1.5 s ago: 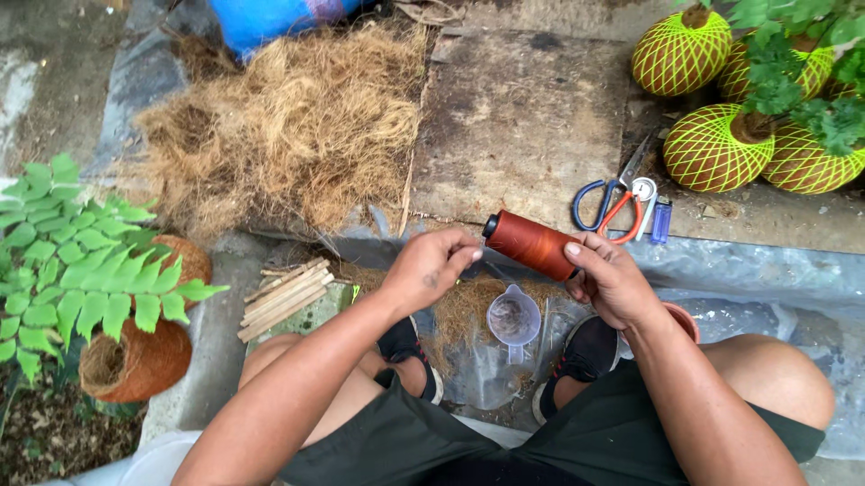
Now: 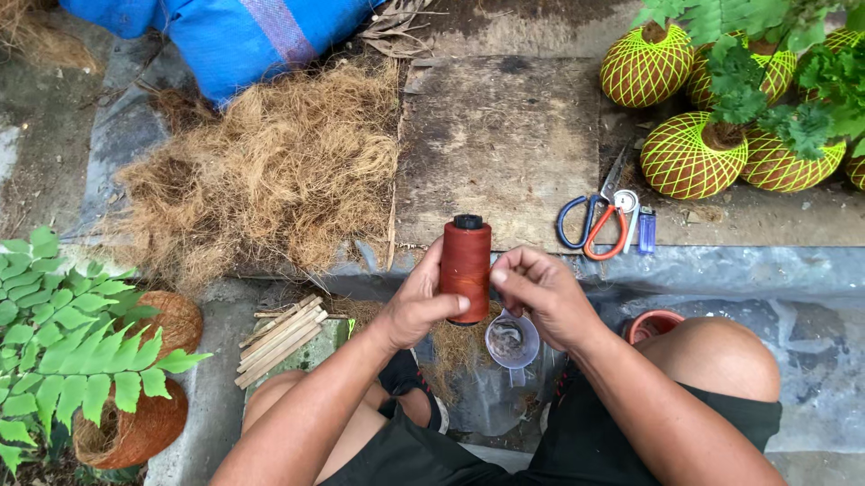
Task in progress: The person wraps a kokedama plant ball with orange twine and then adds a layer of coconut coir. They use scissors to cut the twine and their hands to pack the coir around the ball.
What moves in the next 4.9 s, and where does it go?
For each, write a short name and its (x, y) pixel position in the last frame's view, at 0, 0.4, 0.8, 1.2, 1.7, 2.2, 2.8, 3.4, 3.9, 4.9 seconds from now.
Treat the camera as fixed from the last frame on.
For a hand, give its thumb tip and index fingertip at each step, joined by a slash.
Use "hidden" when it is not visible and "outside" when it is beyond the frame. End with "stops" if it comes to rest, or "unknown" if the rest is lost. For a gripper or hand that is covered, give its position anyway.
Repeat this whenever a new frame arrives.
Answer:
orange twine spool: (465, 270) (469, 268) (467, 265) (467, 263) (484, 277) (487, 308) (490, 308) (508, 341) stops
left hand: (465, 304)/(473, 233) (477, 307)/(470, 230) (478, 305)/(461, 230) (475, 302)/(453, 223) (479, 312)/(468, 247) (469, 337)/(503, 285) (470, 338)/(497, 292) (466, 310)/(470, 249) (451, 300)/(469, 247) (452, 303)/(469, 253)
right hand: (502, 271)/(500, 271) (522, 258)/(523, 259) (552, 249)/(555, 249) (499, 289)/(490, 266) (561, 248)/(555, 255) (538, 266)/(532, 257) (509, 338)/(505, 284) (515, 360)/(523, 329) (518, 360)/(524, 326) (534, 332)/(528, 311)

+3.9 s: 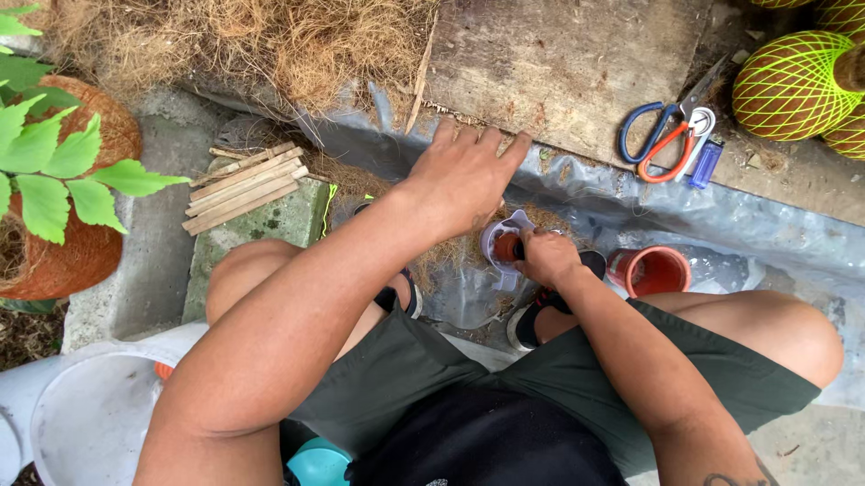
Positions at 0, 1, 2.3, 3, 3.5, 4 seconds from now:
coir-wrapped kokedama ball with fern: (88, 128) (88, 128) (88, 128) (106, 125) (85, 149) (298, 17)
left hand: (483, 188)/(524, 127) (481, 193)/(518, 136) (506, 196)/(492, 177) (126, 111)/(87, 108) (127, 70)/(71, 74) outside
right hand: (511, 266)/(525, 234) (540, 242)/(536, 220) (642, 188)/(660, 151) (582, 237)/(590, 192) (528, 256)/(531, 198) (502, 95)/(475, 76)

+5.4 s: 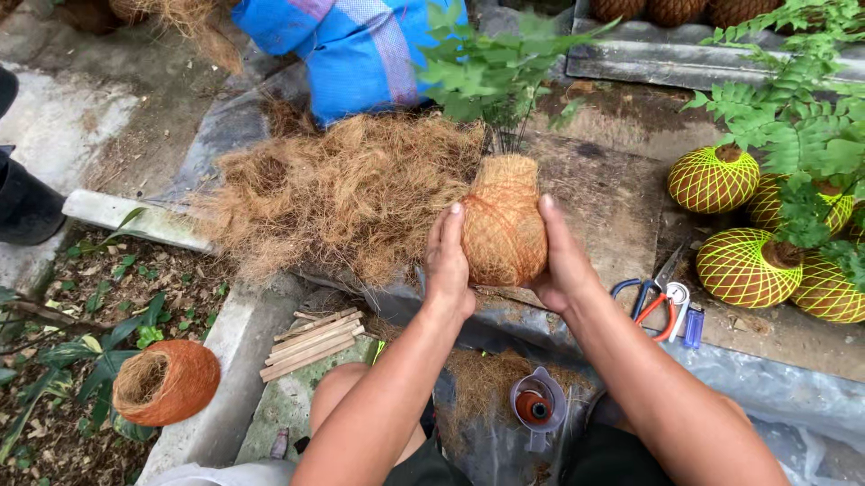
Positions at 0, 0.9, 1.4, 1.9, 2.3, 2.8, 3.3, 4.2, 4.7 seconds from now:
coir-wrapped kokedama ball with fern: (504, 232) (512, 228) (507, 219) (481, 223) (494, 221) (490, 223) (491, 225) (486, 243) (490, 217)
left hand: (454, 211)/(455, 208) (456, 227)/(461, 209) (464, 225)/(449, 193) (432, 240)/(417, 198) (436, 241)/(427, 199) (446, 230)/(437, 201) (441, 234)/(437, 204) (408, 243)/(455, 216) (414, 229)/(458, 197)
right hand: (546, 202)/(510, 208) (572, 189)/(521, 189) (564, 197)/(525, 184) (543, 219)/(525, 196) (547, 220)/(531, 198) (543, 215)/(526, 201) (535, 222)/(530, 201) (552, 210)/(522, 187) (459, 271)/(554, 203)

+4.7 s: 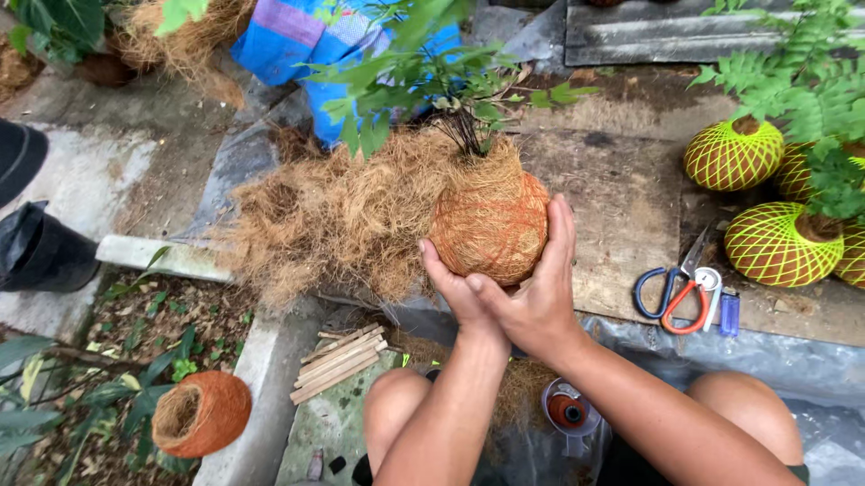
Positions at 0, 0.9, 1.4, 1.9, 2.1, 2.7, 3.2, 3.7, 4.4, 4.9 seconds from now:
coir-wrapped kokedama ball with fern: (489, 227) (498, 233) (495, 234) (492, 229) (500, 234) (512, 231) (517, 245) (532, 237) (543, 273) (545, 277)
left hand: (421, 242)/(463, 205) (425, 248)/(467, 212) (424, 249)/(464, 214) (438, 250)/(448, 216) (449, 253)/(441, 224) (511, 268)/(444, 221) (443, 242)/(481, 218) (456, 249)/(481, 214) (477, 242)/(501, 229) (473, 236)/(501, 224)
right hand: (470, 280)/(559, 202) (493, 274)/(559, 189) (494, 267)/(558, 188) (515, 248)/(568, 173) (508, 243)/(549, 186) (565, 185)/(547, 175) (550, 204)/(547, 187) (583, 222)/(568, 190) (555, 270)/(558, 231) (564, 247)/(563, 203)

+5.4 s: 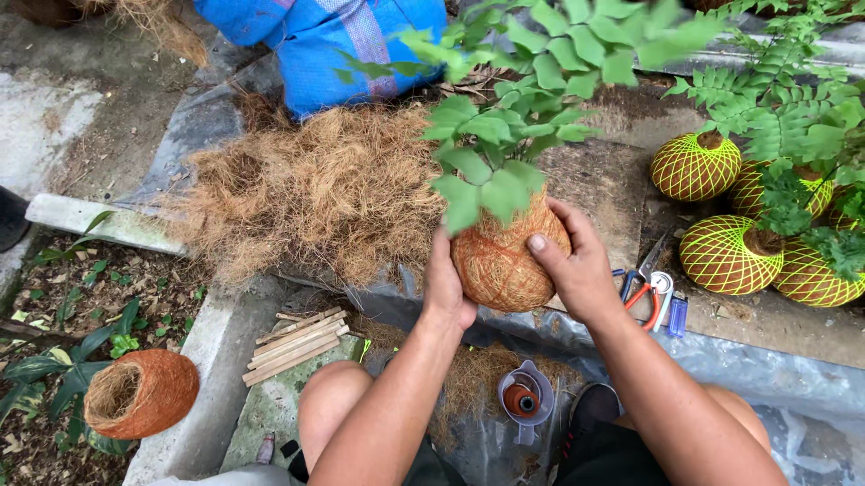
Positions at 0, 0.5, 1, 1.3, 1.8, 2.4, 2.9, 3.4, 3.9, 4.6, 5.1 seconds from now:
coir-wrapped kokedama ball with fern: (510, 257) (506, 263) (505, 261) (511, 247) (492, 229) (475, 219) (498, 237) (494, 254) (496, 258) (489, 252) (495, 240)
left hand: (444, 222)/(475, 214) (447, 221)/(473, 224) (445, 213)/(477, 220) (449, 215)/(482, 207) (418, 202)/(457, 199) (408, 206)/(450, 188) (429, 227)/(458, 209) (429, 223)/(464, 218) (434, 224)/(467, 220) (420, 224)/(447, 212) (420, 231)/(468, 204)
right hand: (534, 240)/(543, 203) (563, 220)/(523, 218) (555, 217)/(519, 226) (567, 203)/(549, 199) (538, 186)/(530, 171) (538, 189)/(522, 177) (550, 200)/(526, 187) (534, 200)/(511, 191) (529, 212)/(495, 212) (534, 214)/(499, 212) (557, 213)/(517, 204)

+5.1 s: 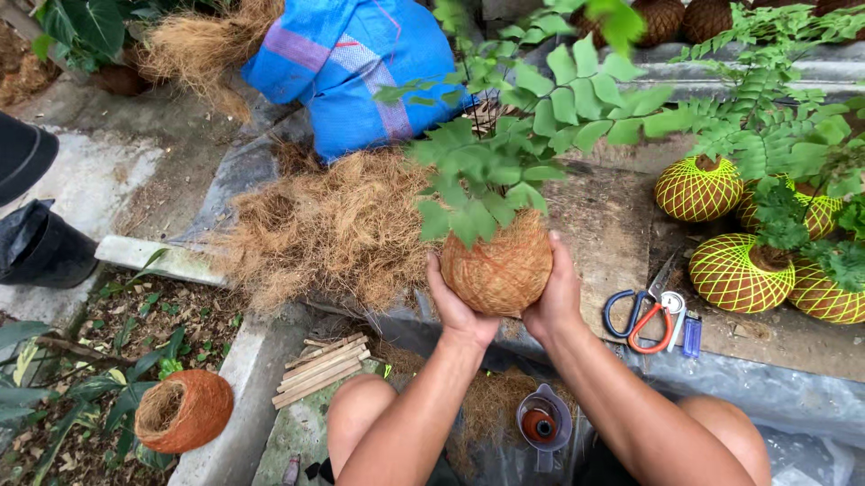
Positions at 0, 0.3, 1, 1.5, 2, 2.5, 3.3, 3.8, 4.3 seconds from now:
coir-wrapped kokedama ball with fern: (497, 262) (487, 258) (479, 246) (506, 257) (518, 249) (542, 226) (547, 215) stops
clump of coconut coir: hidden hidden hidden hidden hidden hidden (345, 204) (380, 214) (411, 253)
left hand: (430, 256)/(474, 231) (422, 252)/(466, 227) (417, 241)/(465, 217) (436, 236)/(485, 231) (441, 234)/(472, 235) (231, 265)/(246, 248) (331, 209)/(331, 212) (375, 240)/(369, 245) (395, 255)/(397, 249)
right hand: (555, 235)/(518, 230) (552, 229)/(513, 221) (556, 216)/(535, 191) (557, 241)/(556, 217) (582, 215)/(553, 211) (568, 204)/(584, 189) (568, 210)/(600, 187) (465, 270)/(468, 255) (420, 255)/(414, 233)

